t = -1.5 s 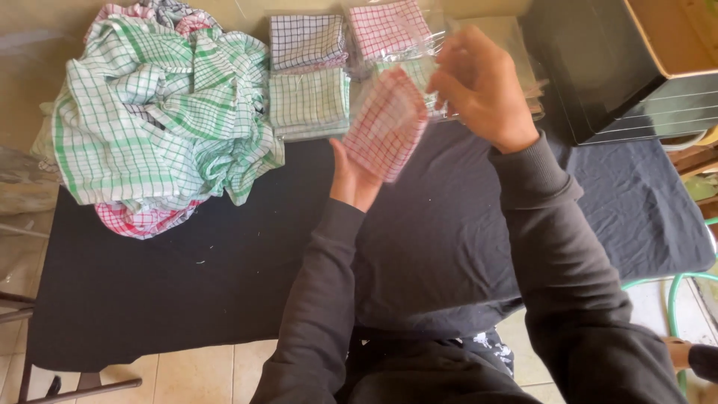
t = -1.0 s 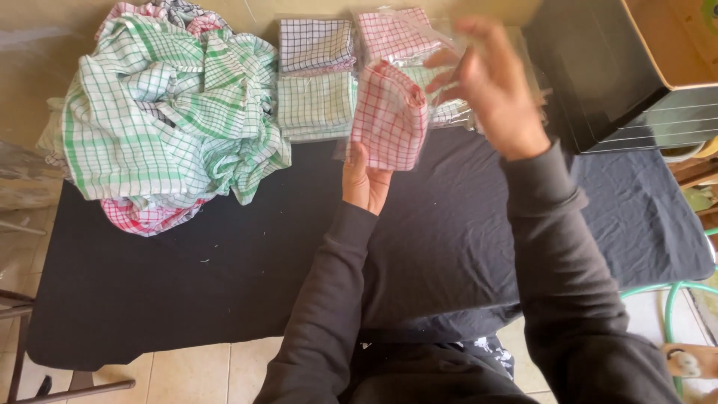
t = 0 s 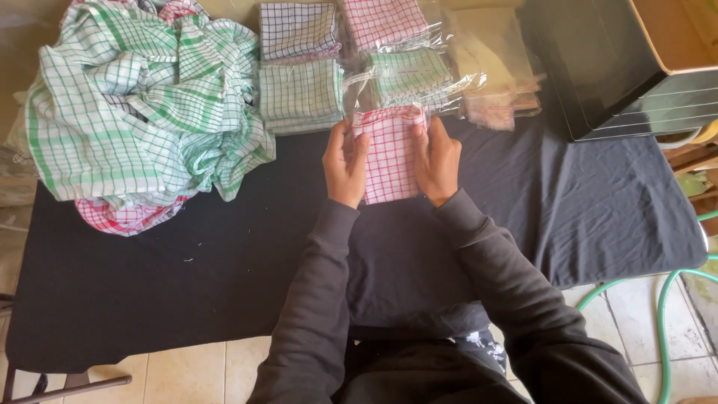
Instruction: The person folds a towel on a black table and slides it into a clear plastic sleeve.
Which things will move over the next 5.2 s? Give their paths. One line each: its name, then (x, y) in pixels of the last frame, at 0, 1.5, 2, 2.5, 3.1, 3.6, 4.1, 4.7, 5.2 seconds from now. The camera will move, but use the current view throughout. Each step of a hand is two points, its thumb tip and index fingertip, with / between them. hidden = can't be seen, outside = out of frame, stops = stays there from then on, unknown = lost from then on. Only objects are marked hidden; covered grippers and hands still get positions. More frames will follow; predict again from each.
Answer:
red checked towel in clear plastic sleeve: (390, 154) (295, 26) stops
green and white checked towel: (193, 103) (193, 103) (193, 103) (180, 29) (392, 157) (385, 87) (511, 142) (516, 137) (505, 127)
left hand: (365, 134)/(358, 116) (305, 129)/(319, 125) (228, 116)/(206, 77) outside/(165, 14) (363, 26)/(353, 58) (314, 17)/(297, 18) (490, 286)/(485, 278) (436, 98)/(421, 124) (348, 135)/(342, 155)
right hand: (423, 128)/(422, 139) (325, 45)/(329, 46) (408, 128)/(400, 116) (437, 142)/(430, 141) (408, 99)/(410, 102) outside outside (564, 22)/outside unknown

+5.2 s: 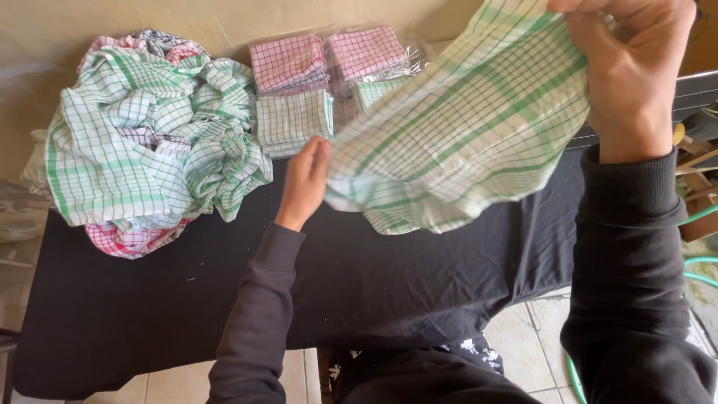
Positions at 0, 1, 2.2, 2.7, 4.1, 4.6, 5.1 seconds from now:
green and white checked towel: (466, 135) (386, 238) (384, 234) (385, 235) (379, 219) stops
left hand: (332, 150)/(329, 168) (270, 187)/(272, 184) (277, 234)/(290, 196) (318, 248)/(287, 248) (300, 196)/(300, 188) (281, 220)/(269, 228) (260, 219)/(257, 205)

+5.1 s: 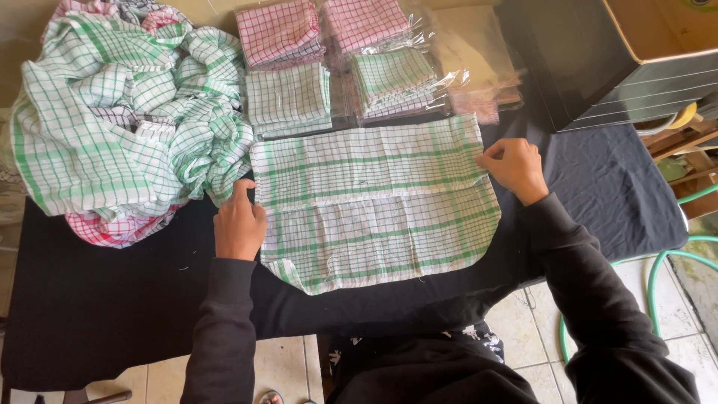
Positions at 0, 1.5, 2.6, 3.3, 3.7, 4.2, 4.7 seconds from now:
left hand: (254, 203)/(250, 189) (256, 206)/(252, 190) (256, 206)/(252, 191) (256, 208)/(253, 192) (254, 211)/(247, 193) (259, 214)/(247, 197) (328, 166)/(326, 145)
right hand: (480, 157)/(485, 156) (481, 166)/(483, 143) (484, 162)/(478, 140) (480, 167)/(476, 157) (479, 172)/(478, 153) (477, 172)/(483, 157) (410, 166)/(406, 138)

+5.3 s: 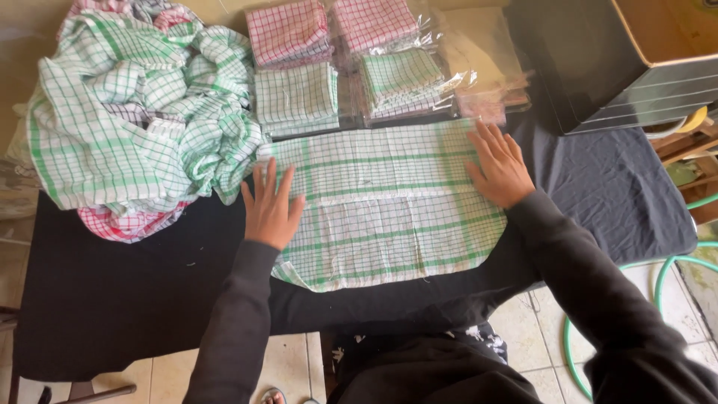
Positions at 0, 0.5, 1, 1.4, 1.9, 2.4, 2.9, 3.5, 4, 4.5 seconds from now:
left hand: (300, 197)/(291, 173) (292, 296)/(284, 288) (284, 293)/(280, 296) (288, 298)/(279, 309) (271, 199)/(256, 182) (271, 177)/(256, 160) (256, 155)/(251, 149) (313, 177)/(311, 157) (293, 262)/(296, 253) (280, 278)/(279, 276)
right hand: (466, 165)/(469, 136) (492, 220)/(498, 187) (504, 224)/(513, 191) (505, 229)/(511, 212) (491, 179)/(498, 164) (481, 145)/(491, 139) (481, 124)/(483, 126) (440, 161)/(434, 138) (478, 223)/(477, 205) (500, 236)/(499, 233)

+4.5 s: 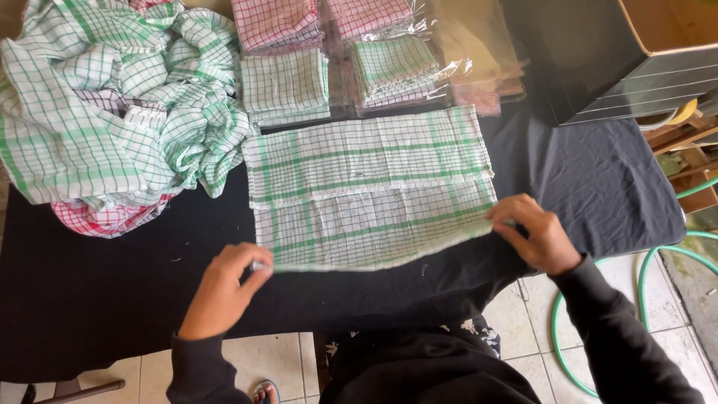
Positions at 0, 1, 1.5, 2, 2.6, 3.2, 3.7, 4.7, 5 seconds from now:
green and white checked towel: (371, 191) (371, 161) (371, 161) (369, 160) stops
left hand: (270, 271)/(270, 269) (258, 150)/(254, 150) (260, 149)/(255, 148) (262, 146)/(256, 145) (262, 147)/(257, 147) (257, 141)/(254, 141) (257, 141)/(253, 140) (367, 166)/(358, 134) (353, 164)/(341, 130)
right hand: (496, 227)/(495, 224) (473, 116)/(475, 120) (469, 125)/(473, 123) (456, 127)/(462, 120) (469, 125)/(471, 121) (475, 109)/(471, 104) (476, 106)/(471, 102) (370, 164)/(373, 133) (387, 160)/(388, 126)

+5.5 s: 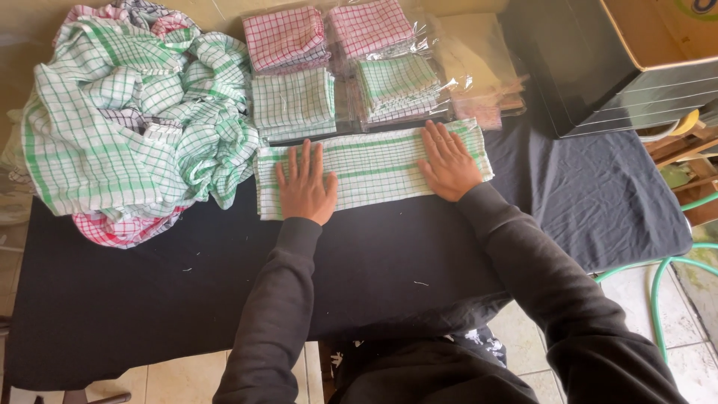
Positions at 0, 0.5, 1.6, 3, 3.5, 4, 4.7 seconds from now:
green and white checked towel: (374, 168) (374, 169) (378, 167) (409, 160) (410, 159) (404, 164) (413, 166)
left hand: (331, 175)/(319, 147) (314, 180)/(292, 154) (301, 162)/(275, 149) (352, 189)/(362, 158) (358, 193)/(359, 164) (355, 197)/(356, 176) (376, 203)/(375, 189)
right hand: (419, 162)/(422, 131) (435, 159)/(443, 126) (341, 181)/(330, 168) (411, 130)/(414, 140) (439, 133)/(450, 134) (432, 144)/(445, 143) (443, 154)/(458, 139)

